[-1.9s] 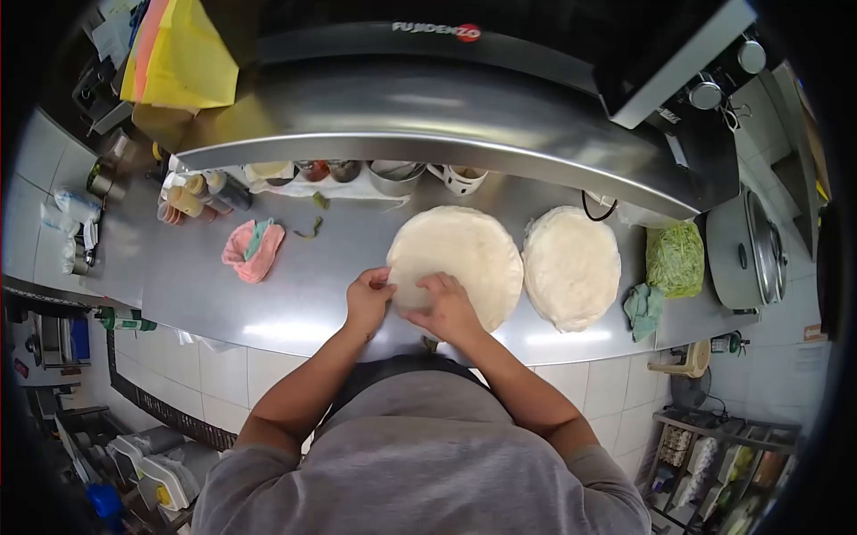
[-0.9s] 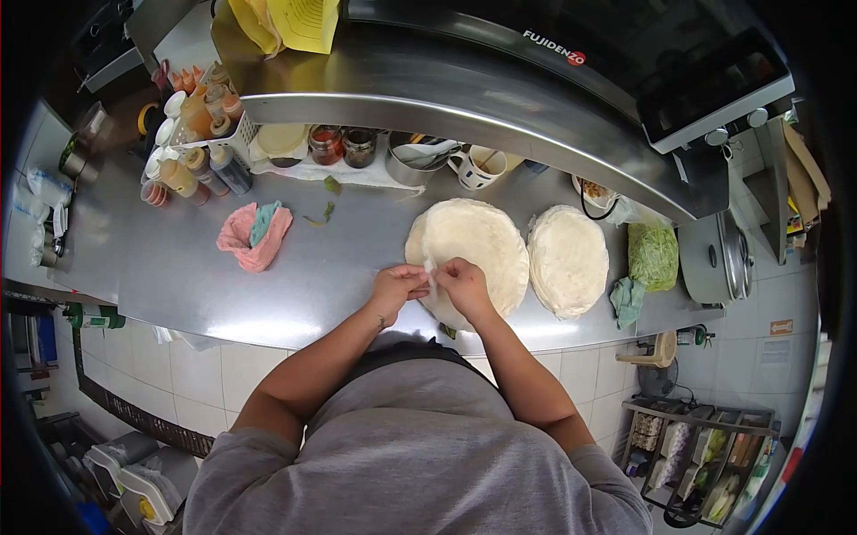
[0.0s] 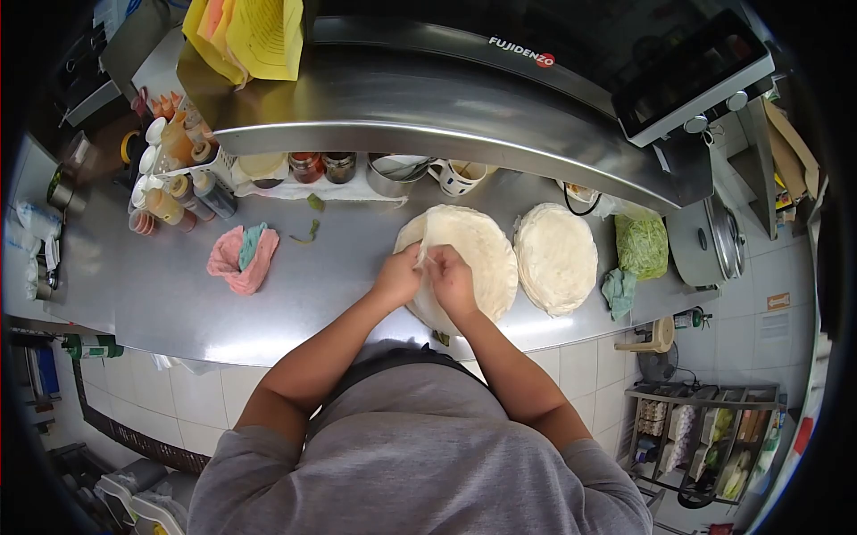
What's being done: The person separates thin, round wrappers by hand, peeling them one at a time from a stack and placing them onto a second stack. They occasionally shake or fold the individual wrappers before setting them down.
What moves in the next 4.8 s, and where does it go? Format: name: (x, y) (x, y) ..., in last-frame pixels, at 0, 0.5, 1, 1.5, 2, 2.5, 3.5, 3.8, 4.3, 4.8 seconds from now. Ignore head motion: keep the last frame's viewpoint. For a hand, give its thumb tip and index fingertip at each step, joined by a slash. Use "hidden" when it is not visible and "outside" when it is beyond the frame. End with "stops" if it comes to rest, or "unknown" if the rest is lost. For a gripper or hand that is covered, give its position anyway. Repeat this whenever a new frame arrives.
thin round white wrapper: (461, 270) (462, 275) (461, 281) (458, 277) (454, 295) (458, 302) (472, 295) (492, 295) (564, 295) (645, 297)
left hand: (417, 269)/(425, 242) (426, 264)/(431, 236) (428, 276)/(428, 248) (433, 299)/(435, 276) (423, 298)/(429, 273) (432, 294)/(441, 273) (450, 266)/(454, 262) (509, 276)/(502, 264) (540, 247)/(531, 248) (542, 285)/(523, 229)
right hand: (434, 260)/(437, 247) (440, 262)/(444, 243) (458, 255)/(461, 249) (460, 265)/(463, 262) (471, 279)/(473, 259) (478, 273)/(482, 261) (520, 286)/(519, 290) (540, 265)/(535, 260) (597, 278)/(596, 280) (649, 294)/(648, 299)

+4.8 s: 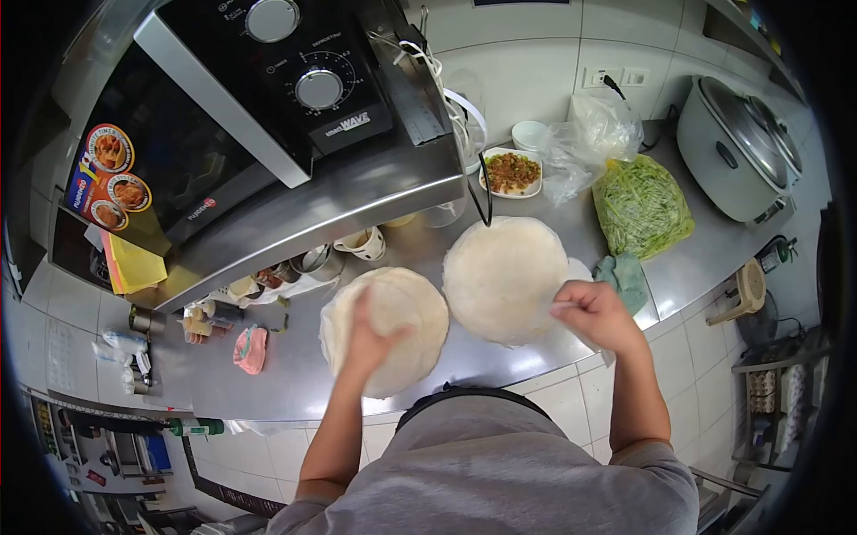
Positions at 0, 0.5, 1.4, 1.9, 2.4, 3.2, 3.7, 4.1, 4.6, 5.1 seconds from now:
thin round white wrapper: (578, 305) (519, 295) (503, 279) stops
thin round white wrapper: (375, 334) (381, 328) (364, 336) (337, 334) (379, 328) (382, 327) (376, 333) (378, 332) (377, 336) (361, 344)
left hand: (411, 332)/(370, 285) (457, 285)/(463, 272) (411, 351)/(403, 341) (364, 337)/(371, 330) (341, 348)/(353, 350) (341, 352)/(347, 352) (356, 346)/(346, 327) (386, 337)/(385, 325) (349, 330)/(351, 337) (346, 326)/(348, 329)
right hand: (556, 307)/(562, 312) (570, 268)/(569, 264) (479, 316)/(474, 310) (364, 349)/(365, 335) (380, 363)/(376, 345) (364, 349)/(368, 343) (425, 304)/(429, 303) (382, 322)/(383, 317) (406, 313)/(411, 307) (363, 313)/(369, 310)

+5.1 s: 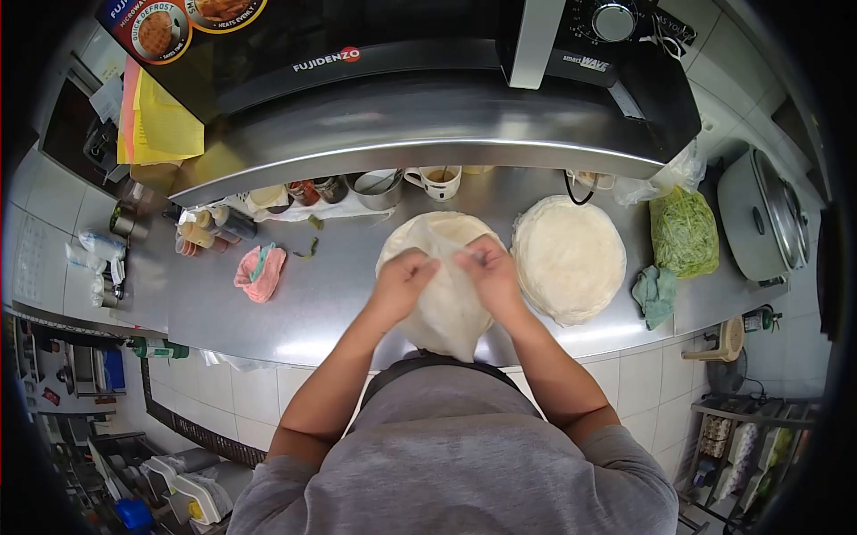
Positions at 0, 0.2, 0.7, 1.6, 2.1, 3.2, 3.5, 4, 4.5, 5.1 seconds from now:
thin round white wrapper: (447, 292) (448, 291) (451, 283) (441, 283) (448, 280) (437, 280) (432, 289) (608, 286) (620, 338) (576, 257)
left hand: (432, 267)/(430, 271) (417, 268)/(417, 274) (424, 257)/(421, 232) (409, 250)/(418, 240) (419, 273)/(420, 249) (383, 268)/(392, 261) (411, 276)/(420, 266) (387, 257)/(387, 255) (593, 325)/(601, 289) (556, 278)/(557, 272)
right hand: (457, 257)/(463, 255) (473, 259)/(479, 253) (477, 249)/(477, 243) (453, 260)/(461, 247) (463, 258)/(463, 252) (485, 253)/(487, 251) (459, 265)/(460, 257) (639, 262)/(639, 265) (665, 319)/(659, 308) (622, 291)/(614, 277)

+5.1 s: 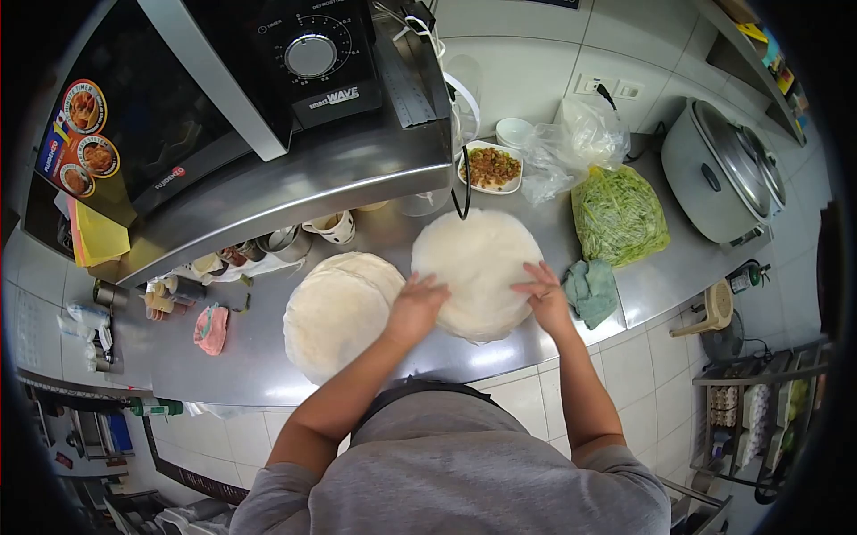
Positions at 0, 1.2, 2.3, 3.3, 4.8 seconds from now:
thin round white wrapper: (337, 322) (326, 328) (333, 329) (321, 336) (310, 339)
left hand: (443, 300)/(445, 294) (364, 333)/(353, 323) (363, 329)/(366, 332) (276, 310)/(280, 305) (250, 356)/(265, 338)
right hand: (531, 299)/(515, 287) (364, 317)/(365, 322) (364, 326)/(366, 316) (338, 322)/(337, 314) (327, 299)/(319, 293)

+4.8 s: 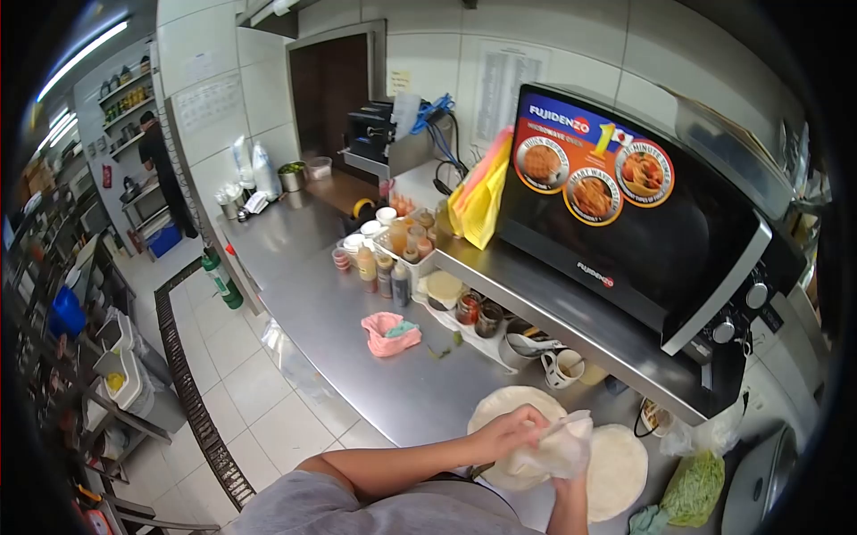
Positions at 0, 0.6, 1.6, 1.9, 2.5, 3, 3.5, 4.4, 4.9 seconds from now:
thin round white wrapper: (549, 448) (502, 438) (424, 387) (410, 397) (427, 403) (526, 435) (616, 499) (637, 466) (599, 472)
left hand: (538, 436)/(546, 430) (503, 421)/(495, 420) (382, 374)/(393, 372) (377, 366)/(394, 366) (411, 362)/(420, 371) (527, 412)/(534, 407) (528, 399)/(528, 396) (633, 456)/(648, 457) (572, 488)/(585, 483)
right hand: (571, 431)/(563, 421) (523, 430)/(538, 406) (439, 383)/(441, 375) (397, 381)/(402, 370) (438, 385)/(442, 377) (552, 433)/(553, 422) (673, 488)/(676, 479) (666, 499)/(669, 487) (634, 505)/(631, 492)

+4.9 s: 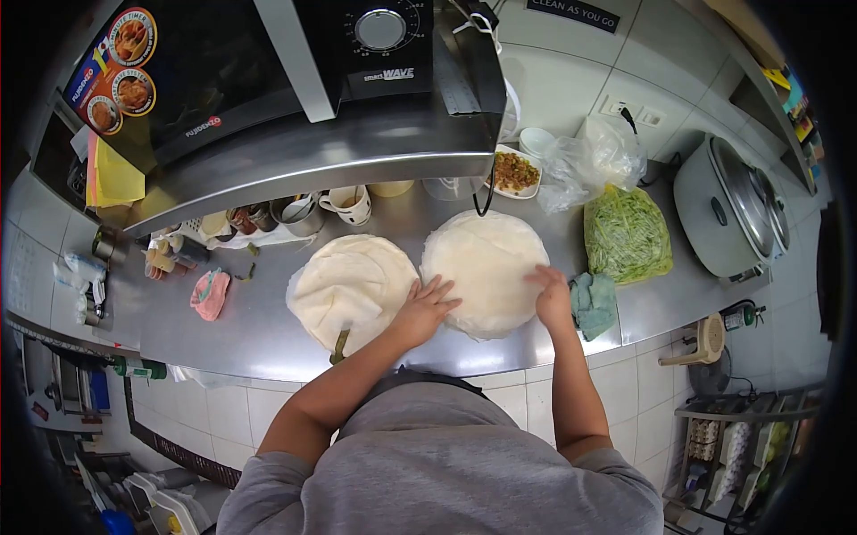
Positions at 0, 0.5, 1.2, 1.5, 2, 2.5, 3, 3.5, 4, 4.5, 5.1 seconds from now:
thin round white wrapper: (345, 293) (345, 293) (344, 292) (367, 294) (374, 307) (363, 312) (358, 310) (351, 314) (351, 305) (371, 286) (346, 304)
left hand: (444, 314)/(458, 300) (443, 316)/(454, 303) (415, 309)/(421, 286) (357, 294)/(359, 286) (328, 314)/(333, 300) (329, 323)/(332, 314) (329, 341)/(333, 337) (311, 323)/(303, 299) (365, 336)/(361, 303) (334, 315)/(339, 306) (333, 327)/(335, 314)
right hand: (545, 291)/(528, 279) (506, 221)/(506, 220) (512, 213)/(517, 208) (404, 277)/(407, 256) (340, 289)/(344, 278) (335, 310)/(338, 312) (334, 351)/(335, 331) (411, 312)/(417, 315) (388, 296)/(386, 297) (346, 253)/(348, 249) (347, 322)/(348, 313)

